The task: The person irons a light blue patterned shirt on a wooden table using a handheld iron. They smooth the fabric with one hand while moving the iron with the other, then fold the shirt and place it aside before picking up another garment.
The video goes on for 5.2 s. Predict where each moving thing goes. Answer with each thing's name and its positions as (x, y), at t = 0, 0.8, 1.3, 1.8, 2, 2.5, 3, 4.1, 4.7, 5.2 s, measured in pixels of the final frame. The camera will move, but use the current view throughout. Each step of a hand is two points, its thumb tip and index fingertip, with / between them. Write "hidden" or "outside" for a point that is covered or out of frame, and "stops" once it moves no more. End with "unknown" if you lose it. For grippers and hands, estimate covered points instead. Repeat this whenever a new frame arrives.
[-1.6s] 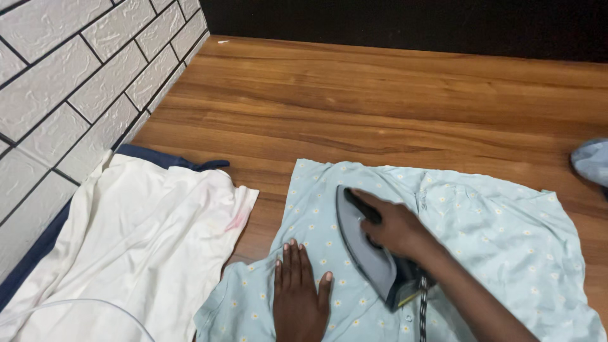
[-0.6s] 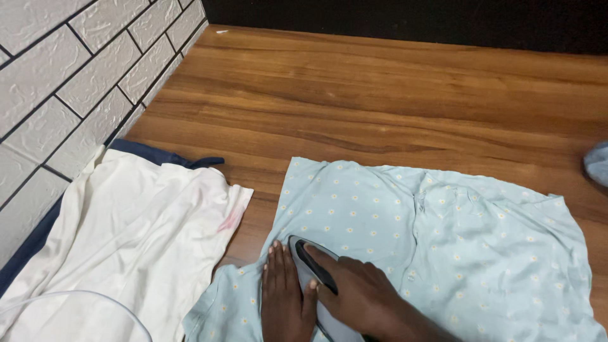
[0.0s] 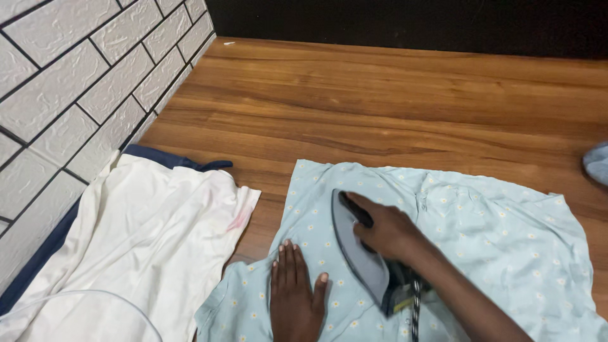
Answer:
grey and black iron: (374, 255) (367, 276) (386, 227) outside outside (519, 297) outside outside (528, 304) outside
left hand: (324, 273)/(293, 245) (316, 274)/(295, 242) (335, 279)/(305, 246) (338, 254)/(305, 225) (430, 296)/(399, 248) (407, 307)/(384, 266) (382, 310)/(382, 271) (389, 338)/(377, 291) outside/(374, 295) outside/(371, 324)
right hand: (356, 232)/(354, 195) (354, 248)/(351, 212) (368, 197)/(368, 167) (436, 259)/(436, 215) (429, 291)/(423, 240) (455, 236)/(455, 201) (441, 303)/(439, 257) (494, 293)/(499, 250) (459, 245)/(456, 210) (596, 299)/(607, 264)

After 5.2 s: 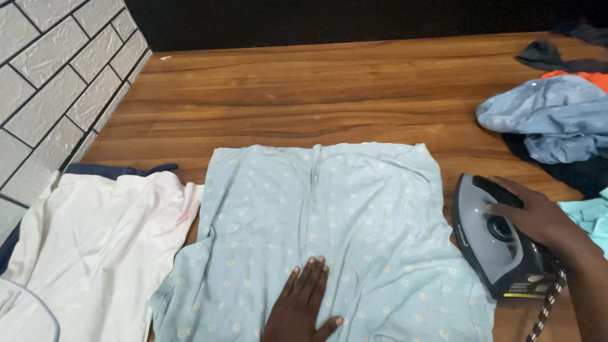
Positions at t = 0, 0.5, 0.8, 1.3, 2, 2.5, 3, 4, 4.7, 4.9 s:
grey and black iron: (502, 239) (475, 217) (475, 217) (475, 217) (475, 217) (475, 217) (475, 217) (475, 217) (332, 201) (285, 208)
light blue daisy-print shirt: (320, 256) (320, 256) (325, 235) (314, 107) (316, 196) (318, 209) (319, 207) (322, 202) stops
left hand: (339, 317)/(322, 269) (265, 191)/(239, 165) (274, 194)/(251, 156) (226, 56)/(215, 50) (213, 250)/(223, 233) (283, 238)/(262, 210) (262, 161)/(242, 150) (319, 232)/(299, 205) (266, 220)/(246, 203) (254, 183)/(254, 170)
right hand: (489, 210)/(496, 183) (447, 192)/(454, 160) (365, 176)/(385, 145) (411, 48)/(410, 34) (401, 211)/(408, 205) (352, 235)/(357, 204) (344, 169)/(358, 149) (441, 205)/(465, 179) (353, 194)/(350, 165) (298, 201)/(287, 175)

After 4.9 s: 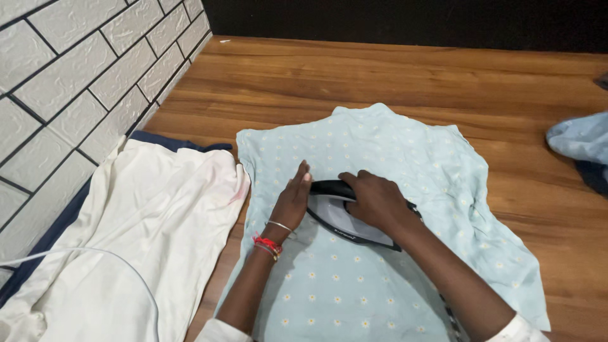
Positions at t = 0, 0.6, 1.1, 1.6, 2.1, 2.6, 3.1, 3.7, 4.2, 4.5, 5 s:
grey and black iron: (356, 214) (344, 213) (332, 233) (318, 211) (315, 243) (311, 283) (357, 243) (342, 239) (348, 242) (356, 227) (382, 219)
left hand: (307, 180)/(305, 167) (316, 182)/(312, 159) (316, 182)/(312, 158) (313, 191)/(316, 178) (310, 194)/(307, 166) (307, 195)/(306, 169) (302, 177)/(306, 169) (320, 220)/(309, 200) (327, 231)/(309, 207) (335, 237)/(317, 206) (339, 245)/(314, 207)
right hand: (353, 206)/(344, 178) (362, 226)/(347, 209) (358, 251)/(347, 237) (335, 219)/(329, 203) (337, 254)/(322, 231) (335, 293)/(321, 275) (355, 239)/(362, 199) (332, 237)/(325, 203) (340, 248)/(330, 210) (342, 226)/(335, 193) (369, 218)/(360, 186)

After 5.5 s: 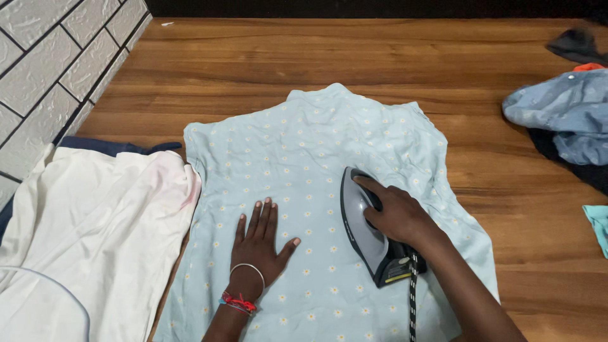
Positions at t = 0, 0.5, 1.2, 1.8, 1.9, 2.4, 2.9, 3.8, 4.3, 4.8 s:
grey and black iron: (378, 230) (420, 244) (398, 246) (447, 266) (474, 264) (385, 254) (391, 240) (441, 255) (476, 270) (379, 292)
left hand: (297, 241)/(271, 205) (320, 222)/(293, 193) (368, 233)/(344, 199) (361, 238)/(335, 200) (358, 241)/(335, 202) (353, 213)/(347, 192) (367, 238)/(341, 201) (365, 244)/(335, 201) (363, 246)/(334, 202) (331, 265)/(320, 234)
right hand: (369, 215)/(359, 180) (407, 224)/(399, 184) (389, 234)/(384, 196) (439, 251)/(435, 208) (466, 244)/(465, 203) (375, 238)/(371, 196) (385, 228)/(381, 190) (440, 250)/(431, 209) (468, 260)/(454, 210) (379, 289)/(372, 234)

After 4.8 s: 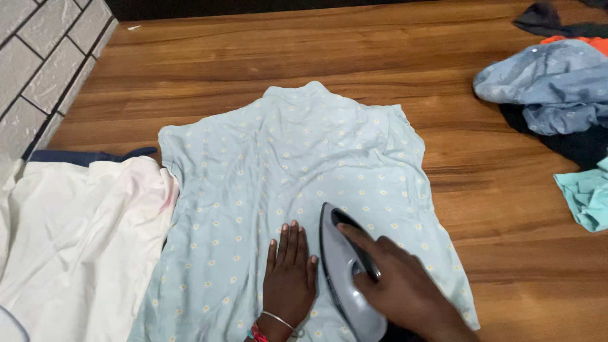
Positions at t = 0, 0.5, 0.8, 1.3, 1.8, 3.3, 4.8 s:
grey and black iron: (359, 280) (385, 213) (362, 233) (353, 229) (386, 235) (292, 286) (345, 257)
left hand: (313, 258)/(300, 228) (318, 223)/(306, 192) (316, 211)/(307, 190) (322, 228)/(302, 200) (323, 234)/(293, 200) (231, 243)/(240, 219) (284, 261)/(246, 230)
right hand: (359, 278)/(350, 224) (376, 200)/(359, 164) (352, 210)/(338, 169) (341, 216)/(334, 176) (380, 226)/(372, 185) (279, 272)/(264, 226) (339, 243)/(320, 198)

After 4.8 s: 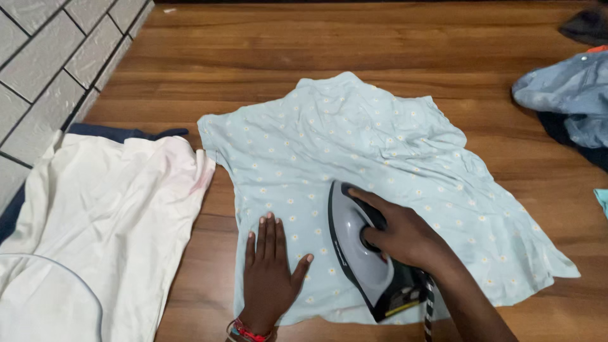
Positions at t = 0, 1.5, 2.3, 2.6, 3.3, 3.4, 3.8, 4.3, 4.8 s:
grey and black iron: (372, 255) (425, 273) (299, 157) (301, 172) (283, 134) (280, 132) (274, 132) (290, 180) (271, 154)
left hand: (308, 253)/(273, 220) (348, 285)/(318, 246) (250, 170)/(238, 159) (242, 167)/(229, 159) (237, 165)/(222, 158) (236, 165)/(222, 158) (246, 168)/(221, 160) (221, 160)/(203, 152) (204, 161)/(210, 149)
right hand: (368, 240)/(349, 194) (421, 274)/(406, 221) (291, 140)/(290, 127) (302, 165)/(280, 151) (273, 124)/(274, 109) (273, 127)/(270, 110) (270, 122)/(269, 109) (282, 166)/(272, 152) (269, 142)/(262, 130)

